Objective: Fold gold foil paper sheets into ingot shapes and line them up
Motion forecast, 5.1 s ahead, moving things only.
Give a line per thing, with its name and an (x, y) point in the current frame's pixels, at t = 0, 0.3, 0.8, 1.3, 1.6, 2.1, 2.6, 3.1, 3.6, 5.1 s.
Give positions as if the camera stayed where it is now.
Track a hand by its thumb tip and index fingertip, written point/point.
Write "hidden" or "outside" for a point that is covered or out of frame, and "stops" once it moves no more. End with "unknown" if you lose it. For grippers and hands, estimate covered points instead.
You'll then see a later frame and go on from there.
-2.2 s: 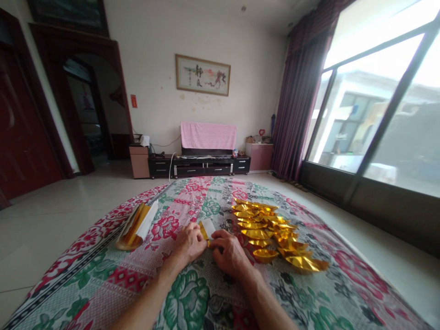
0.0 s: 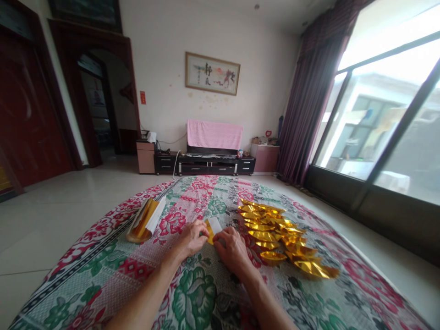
right hand: (217, 242)/(214, 242) (219, 243)/(214, 242) (220, 243)/(214, 242) (219, 244)/(214, 242) (212, 247)/(211, 242) (215, 251)/(209, 245) (210, 243)/(208, 241) (210, 239)/(210, 246) (212, 240)/(211, 246) (214, 237)/(212, 241)

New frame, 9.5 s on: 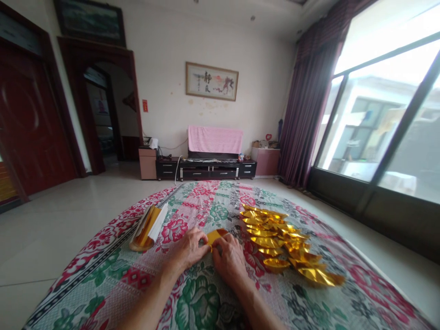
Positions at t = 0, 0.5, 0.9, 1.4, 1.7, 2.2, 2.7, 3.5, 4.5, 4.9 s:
left hand: (207, 245)/(207, 243) (205, 246)/(206, 244) (203, 246)/(206, 244) (199, 236)/(203, 237) (202, 233)/(204, 236) (206, 241)/(209, 245) (204, 236)/(208, 238) (211, 244)/(217, 245) (210, 245)/(218, 244) (211, 246)/(217, 249)
right hand: (217, 248)/(214, 247) (217, 248)/(214, 247) (218, 248)/(214, 248) (220, 248)/(219, 249) (221, 252)/(217, 251) (230, 244)/(226, 229) (227, 255)/(218, 246) (227, 254)/(220, 243) (224, 249)/(220, 245) (223, 245)/(218, 249)

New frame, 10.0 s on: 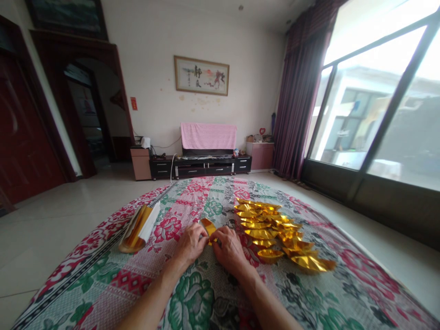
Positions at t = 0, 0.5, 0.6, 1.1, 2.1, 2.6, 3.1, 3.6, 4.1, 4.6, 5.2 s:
left hand: (206, 237)/(206, 239) (204, 236)/(207, 239) (203, 236)/(207, 239) (202, 237)/(206, 239) (202, 237)/(206, 239) (202, 237)/(205, 239) (204, 237)/(206, 240) (198, 232)/(198, 218) (194, 236)/(204, 231) (193, 238)/(204, 230) (197, 233)/(204, 235)
right hand: (215, 241)/(210, 241) (215, 241)/(210, 243) (215, 241)/(210, 244) (215, 242)/(210, 244) (218, 248)/(205, 245) (220, 246)/(210, 250) (217, 242)/(214, 241) (217, 241)/(213, 243) (214, 242)/(213, 243) (219, 235)/(214, 235) (220, 234)/(216, 234)

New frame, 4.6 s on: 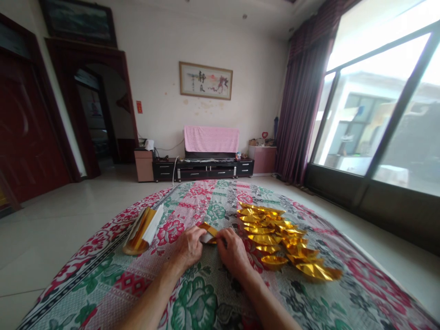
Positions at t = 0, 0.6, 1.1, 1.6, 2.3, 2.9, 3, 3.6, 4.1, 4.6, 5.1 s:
left hand: (196, 242)/(207, 234) (200, 237)/(207, 238) (206, 242)/(211, 246) (205, 241)/(211, 242) (199, 241)/(209, 234) (201, 242)/(202, 239) (201, 242)/(202, 240) (202, 244)/(207, 243) (203, 243)/(208, 245) (202, 243)/(207, 245) (203, 240)/(206, 240)
right hand: (222, 239)/(217, 239) (223, 239)/(219, 238) (230, 242)/(222, 244) (224, 246)/(220, 246) (227, 244)/(222, 245) (230, 245)/(223, 246) (230, 246)/(223, 246) (229, 246)/(223, 245) (229, 246)/(223, 246) (229, 248)/(224, 243) (228, 242)/(224, 240)

